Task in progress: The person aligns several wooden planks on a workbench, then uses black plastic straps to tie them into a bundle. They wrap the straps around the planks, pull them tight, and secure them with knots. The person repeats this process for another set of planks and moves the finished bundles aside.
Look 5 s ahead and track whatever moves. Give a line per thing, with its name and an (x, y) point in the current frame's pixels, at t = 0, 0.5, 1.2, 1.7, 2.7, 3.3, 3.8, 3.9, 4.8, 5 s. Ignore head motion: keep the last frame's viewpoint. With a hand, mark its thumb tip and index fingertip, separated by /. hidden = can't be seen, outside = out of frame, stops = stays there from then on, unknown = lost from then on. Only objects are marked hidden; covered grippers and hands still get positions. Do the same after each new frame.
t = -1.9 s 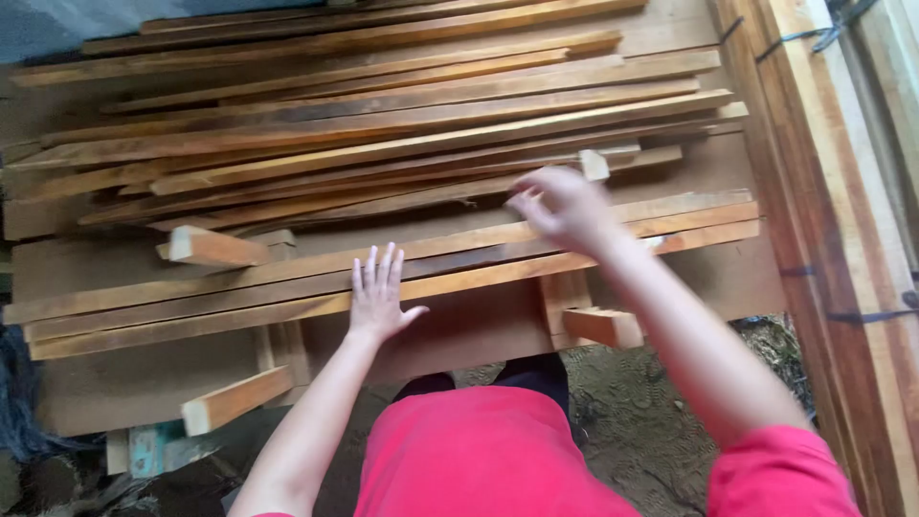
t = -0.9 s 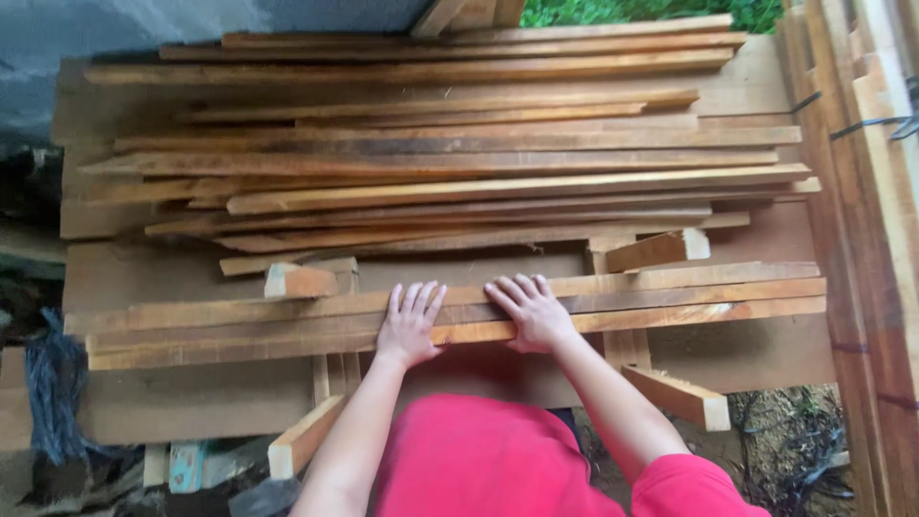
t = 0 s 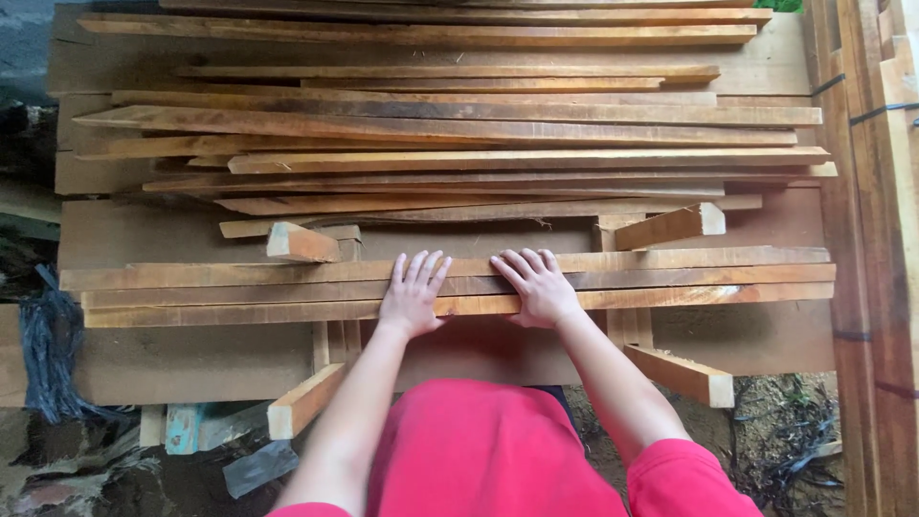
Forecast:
left hand: (445, 315)/(448, 259) (434, 315)/(437, 331) (421, 284)/(432, 293) (432, 283)/(437, 292) (441, 270)/(454, 295) (431, 266)/(443, 288) (479, 328)/(459, 258) (463, 325)/(458, 250) (452, 320)/(456, 252) (450, 320)/(455, 253)
right hand: (511, 322)/(495, 258) (484, 288)/(501, 253) (464, 282)/(491, 261) (471, 279)/(497, 271) (457, 264)/(489, 266) (466, 289)/(474, 243) (490, 323)/(494, 248) stops

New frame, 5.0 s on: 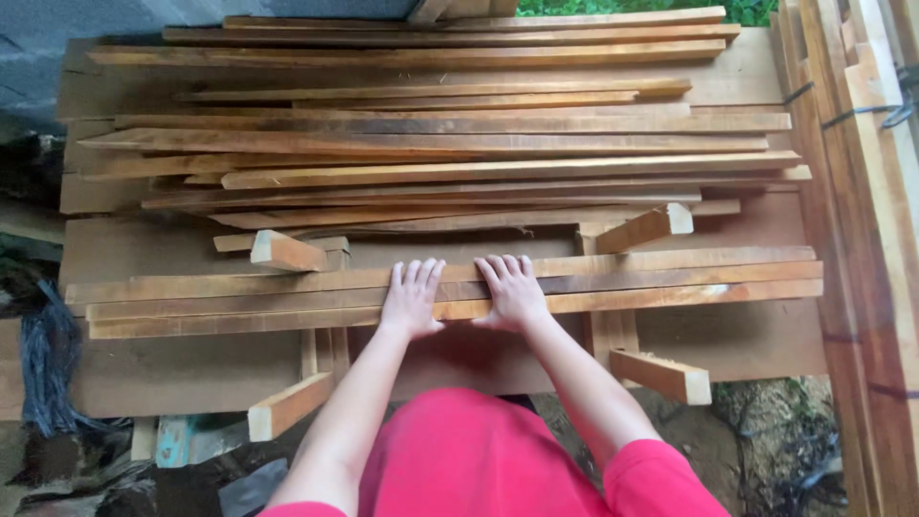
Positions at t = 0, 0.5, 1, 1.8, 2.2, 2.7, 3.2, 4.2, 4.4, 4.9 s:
left hand: (436, 327)/(439, 261) (437, 321)/(439, 258) (440, 327)/(442, 260) (443, 322)/(443, 261) (466, 344)/(448, 351) (460, 284)/(460, 289) (438, 283)/(447, 308) (427, 326)/(425, 261) stops
right hand: (471, 326)/(480, 258) (476, 324)/(478, 256) (473, 322)/(476, 254) (473, 322)/(478, 257) (466, 315)/(475, 251) (459, 284)/(482, 273) (448, 287)/(458, 246) (467, 325)/(461, 257) stops

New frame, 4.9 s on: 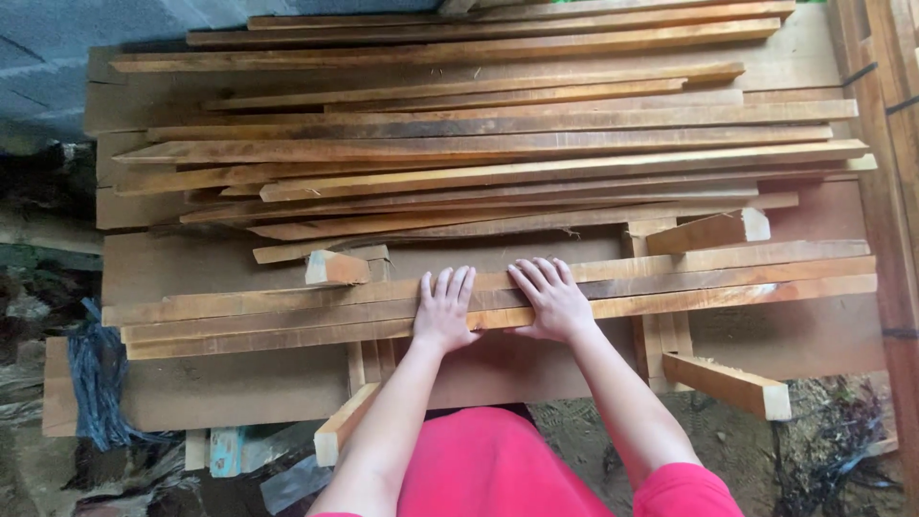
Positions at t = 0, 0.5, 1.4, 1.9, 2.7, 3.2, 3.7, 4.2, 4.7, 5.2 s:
bundle of long wooden planks: (491, 299) (488, 300) (473, 292) stops
black plastic strap: hidden hidden hidden hidden hidden (123, 414) (142, 411) (195, 418) (157, 411) (223, 395)
left hand: (476, 330)/(471, 269) (475, 332)/(470, 270) (407, 318)/(404, 296) (175, 375)/(180, 352) (93, 402)/(94, 396) (119, 419)/(119, 412) (131, 405)/(128, 409) (143, 403)/(143, 403) (144, 399)/(142, 399) (146, 394)/(133, 393)
right hand: (513, 335)/(510, 266) (514, 334)/(510, 265) (414, 314)/(403, 293) (168, 363)/(182, 338) (111, 403)/(124, 387) (112, 424)/(137, 411) (148, 416)/(157, 407) (169, 389)/(183, 388) (125, 346)/(139, 351) (198, 277)/(210, 272)

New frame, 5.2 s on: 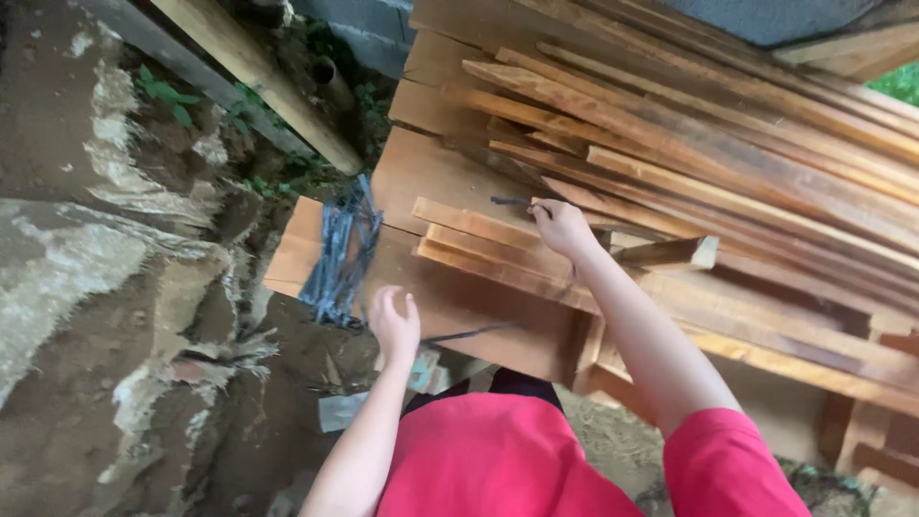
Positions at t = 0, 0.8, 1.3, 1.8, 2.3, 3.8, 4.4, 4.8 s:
black plastic strap: (503, 326) (593, 298) (576, 310) (611, 328) (586, 291) (592, 245) (600, 248) (589, 249)
left hand: (411, 294)/(401, 289) (497, 281)/(515, 278) (527, 307)/(530, 309) (543, 323)/(547, 316) (572, 276)/(570, 278) (573, 323)/(575, 319) (601, 281)/(608, 285) (596, 226)/(588, 230)
right hand: (535, 213)/(532, 211) (523, 206)/(523, 223) (545, 236)/(543, 236) (585, 267)/(581, 263) (593, 275)/(586, 268) (598, 237)/(593, 236) (592, 234)/(584, 231) (589, 252)/(587, 250)

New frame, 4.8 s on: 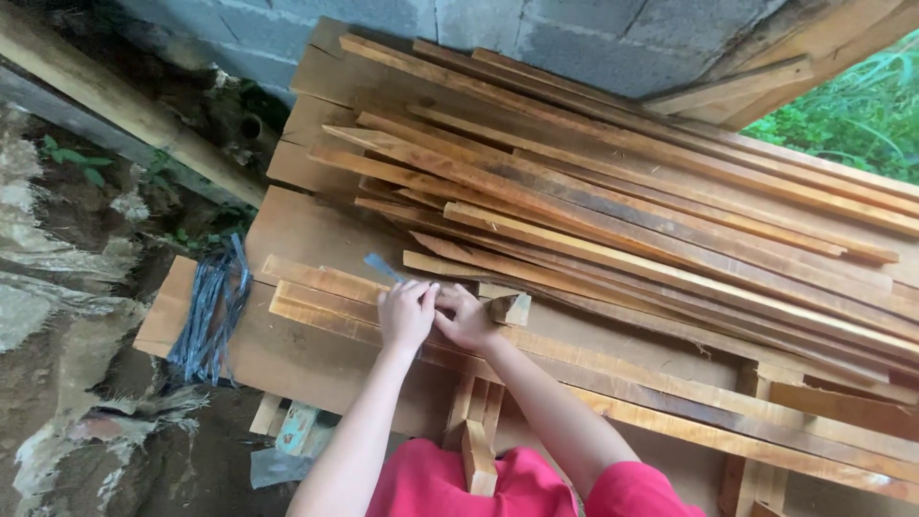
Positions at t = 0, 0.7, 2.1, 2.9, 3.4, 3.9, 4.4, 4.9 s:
left hand: (439, 286)/(436, 289) (437, 288)/(434, 302) (442, 310)/(432, 313) (435, 298)/(433, 315) (434, 311)/(431, 319) (437, 312)/(434, 307) (439, 321)/(434, 319) (427, 333)/(425, 324)
right hand: (428, 313)/(428, 311) (435, 296)/(440, 312) (440, 314)/(442, 312) (442, 304)/(451, 316) (444, 283)/(448, 293) (454, 293)/(455, 283) (459, 301)/(448, 290) (441, 310)/(437, 300)

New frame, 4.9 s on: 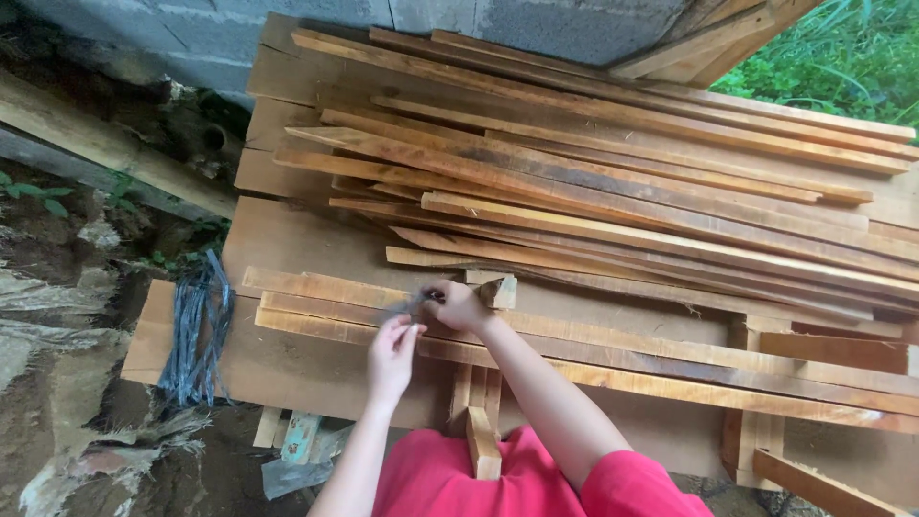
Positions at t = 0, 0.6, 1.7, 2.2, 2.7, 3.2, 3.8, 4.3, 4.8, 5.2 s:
black plastic strap: (419, 304) (430, 295) (426, 287) (426, 296) (425, 298) (430, 298) (432, 299) (430, 311) (427, 304) (425, 297)
left hand: (416, 329)/(413, 320) (432, 312)/(437, 312) (429, 279)/(419, 293) (431, 300)/(431, 298) (426, 297)/(422, 296) (431, 296)/(425, 297) (430, 299)/(426, 298) (434, 324)/(430, 328) (424, 301)/(427, 303) (434, 304)/(437, 324)
right hand: (428, 303)/(423, 294) (426, 285)/(427, 285) (428, 285)/(433, 303) (426, 284)/(428, 291) (433, 297)/(427, 292) (435, 300)/(435, 299) (439, 288)/(443, 301) (443, 266)/(445, 278) (423, 262)/(433, 269) (426, 262)/(428, 272)

